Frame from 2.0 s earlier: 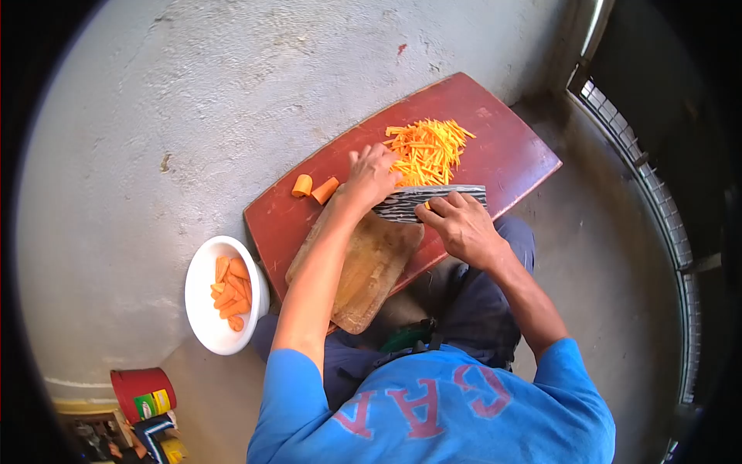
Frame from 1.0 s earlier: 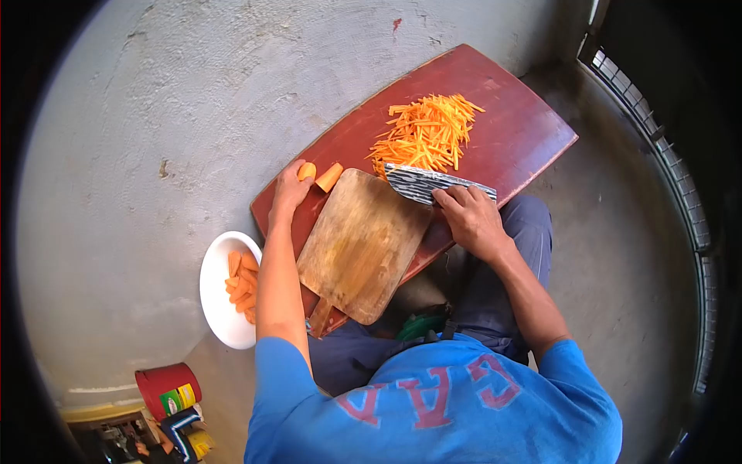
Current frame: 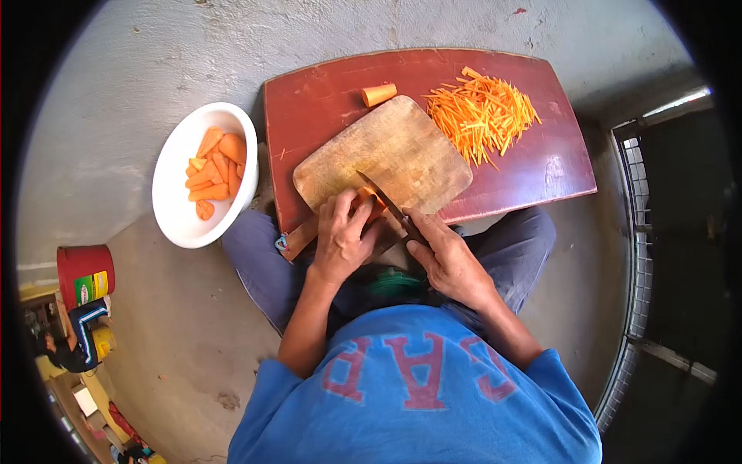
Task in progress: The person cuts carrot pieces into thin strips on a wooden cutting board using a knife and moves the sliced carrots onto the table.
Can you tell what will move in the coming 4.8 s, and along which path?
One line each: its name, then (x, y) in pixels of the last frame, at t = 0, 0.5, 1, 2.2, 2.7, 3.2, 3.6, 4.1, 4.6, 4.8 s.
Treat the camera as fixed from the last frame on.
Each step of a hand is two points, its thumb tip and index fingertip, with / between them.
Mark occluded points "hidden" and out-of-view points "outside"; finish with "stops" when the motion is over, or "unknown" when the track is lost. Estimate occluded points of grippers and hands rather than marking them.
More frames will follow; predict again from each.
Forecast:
dark-bladed kitchen knife: (392, 206) (378, 196) (383, 204) (385, 206) (381, 203) (371, 194) stops
right hand: (409, 243)/(407, 207) (396, 233)/(391, 204) (402, 236)/(401, 209) (405, 238)/(402, 218) (403, 235)/(399, 212) (394, 222)/(390, 203) (395, 230)/(390, 204) (401, 231)/(396, 210) (396, 224)/(392, 205) (392, 224)/(390, 208)

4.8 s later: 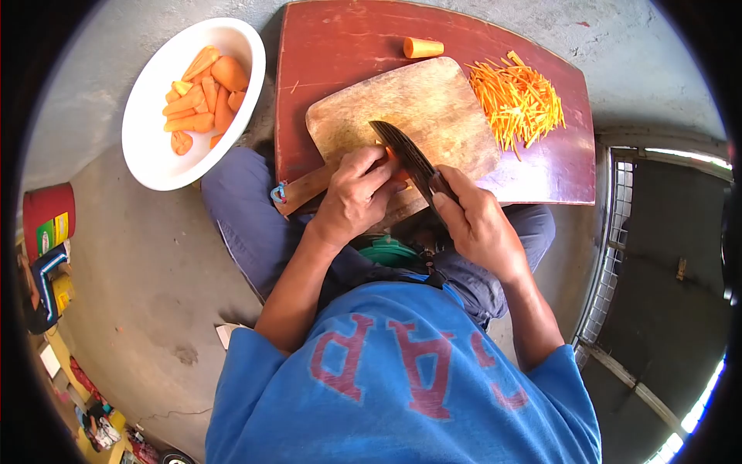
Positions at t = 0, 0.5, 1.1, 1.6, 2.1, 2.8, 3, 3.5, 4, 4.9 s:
dark-bladed kitchen knife: (413, 162) (413, 161) (423, 166) (423, 183) (394, 145) (390, 152) (403, 145) (418, 179) (396, 153) (420, 164)
right hand: (436, 200)/(433, 181) (441, 198)/(438, 180) (448, 206)/(446, 184) (446, 227)/(448, 203) (414, 177)/(417, 161) (409, 187)/(410, 166) (423, 176)/(424, 161) (440, 224)/(443, 202) (417, 189)/(417, 175) (442, 206)/(443, 184)

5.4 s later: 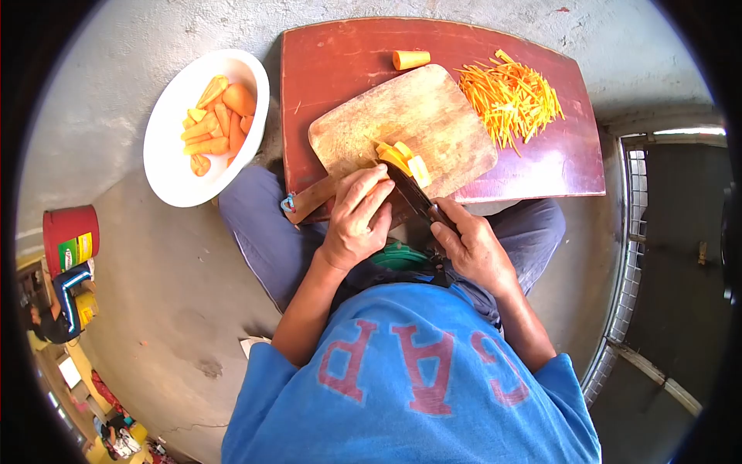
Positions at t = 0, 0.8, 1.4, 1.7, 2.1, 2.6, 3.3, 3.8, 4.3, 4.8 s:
dark-bladed kitchen knife: (415, 195) (409, 192) (398, 193) (393, 190) (397, 184) (393, 190) (394, 185) (393, 189) (392, 188) (399, 187)
thick carrot chunk: (388, 164) (380, 175) (378, 175) (380, 175) (381, 181) (380, 181) (381, 182) (378, 186) (377, 183) (379, 180)
left hand: (381, 201)/(391, 184) (374, 185)/(378, 174) (370, 186)/(377, 175) (368, 185)/(376, 174) (371, 183)/(377, 177) (370, 183)/(375, 176) (368, 186)/(374, 176) (364, 184)/(372, 177) (368, 184)/(372, 178) (371, 181)/(370, 177)
right hand: (435, 228)/(432, 205) (432, 232)/(431, 205) (423, 241)/(423, 202) (412, 226)/(412, 194) (424, 227)/(419, 195) (413, 224)/(410, 197) (421, 228)/(419, 201) (411, 220)/(410, 193) (418, 230)/(415, 203) (425, 233)/(423, 205)

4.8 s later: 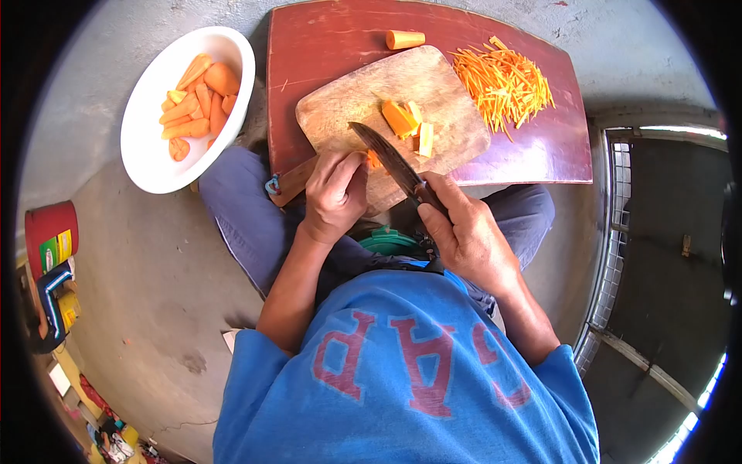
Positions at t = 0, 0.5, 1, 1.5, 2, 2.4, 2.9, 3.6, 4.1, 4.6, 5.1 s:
dark-bladed kitchen knife: (398, 166) (409, 159) (415, 168) (408, 156) (403, 158) (403, 161) (421, 168) (409, 165) (406, 164) stops
thick carrot chunk: (372, 159) (375, 154) (379, 149) (366, 141) (365, 143) (363, 146) (368, 146) stops
left hand: (363, 161)/(364, 156) (359, 163)/(363, 151) (375, 160)/(381, 135) (363, 162)/(349, 115) (361, 163)/(356, 119) (363, 164)/(356, 115) (366, 166)/(361, 113) (369, 170)/(368, 135) (366, 168)/(360, 144) (362, 168)/(359, 144) (368, 167)/(368, 145)
right hand: (425, 214)/(423, 185) (434, 207)/(435, 180) (434, 206)/(433, 189) (423, 189)/(425, 173) (420, 193)/(421, 177) (419, 193)/(413, 165) (441, 186)/(440, 197) (425, 188)/(413, 175) (422, 192)/(414, 174) (422, 193)/(420, 168) (421, 201)/(418, 180)

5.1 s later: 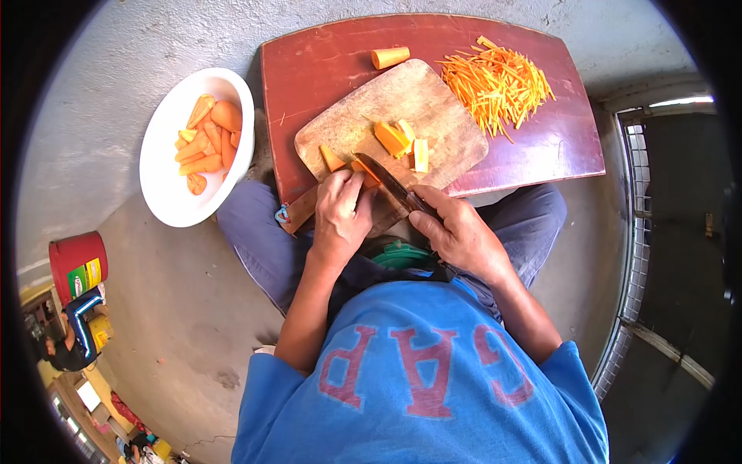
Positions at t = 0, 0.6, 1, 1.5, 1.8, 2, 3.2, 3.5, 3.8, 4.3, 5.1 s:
dark-bladed kitchen knife: (392, 184) (391, 195) (376, 175) (374, 169) (382, 180) (385, 185) (383, 182) (381, 181) (374, 174) stops
right hand: (413, 220)/(410, 199) (408, 235)/(406, 199) (395, 220)/(393, 191) (391, 209)/(388, 181) (401, 216)/(402, 196) (403, 219)/(399, 195) (404, 220)/(403, 194) (400, 218)/(398, 193) (394, 209)/(394, 190) (392, 210)/(392, 190) (398, 211)/(394, 186)

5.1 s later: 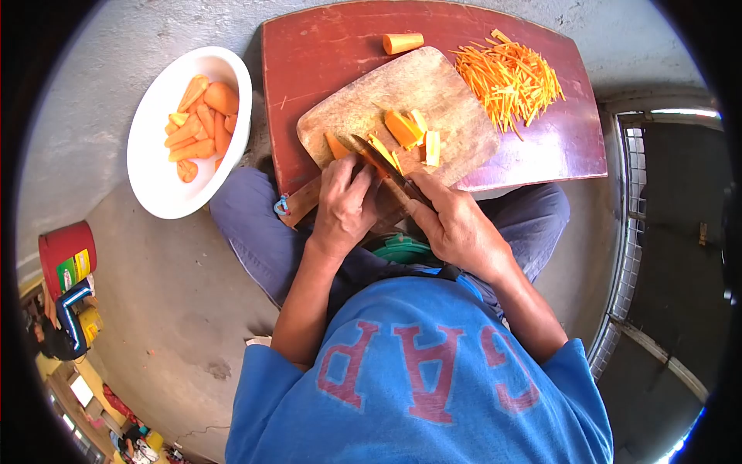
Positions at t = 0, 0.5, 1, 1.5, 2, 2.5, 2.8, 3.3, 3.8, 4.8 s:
right hand: (413, 208)/(409, 182) (419, 216)/(415, 176) (410, 214)/(410, 185) (413, 207)/(408, 176) (400, 196)/(398, 172) (413, 206)/(411, 177) (415, 207)/(412, 181) (413, 214)/(412, 190) (413, 212)/(411, 184) (418, 230)/(418, 184)

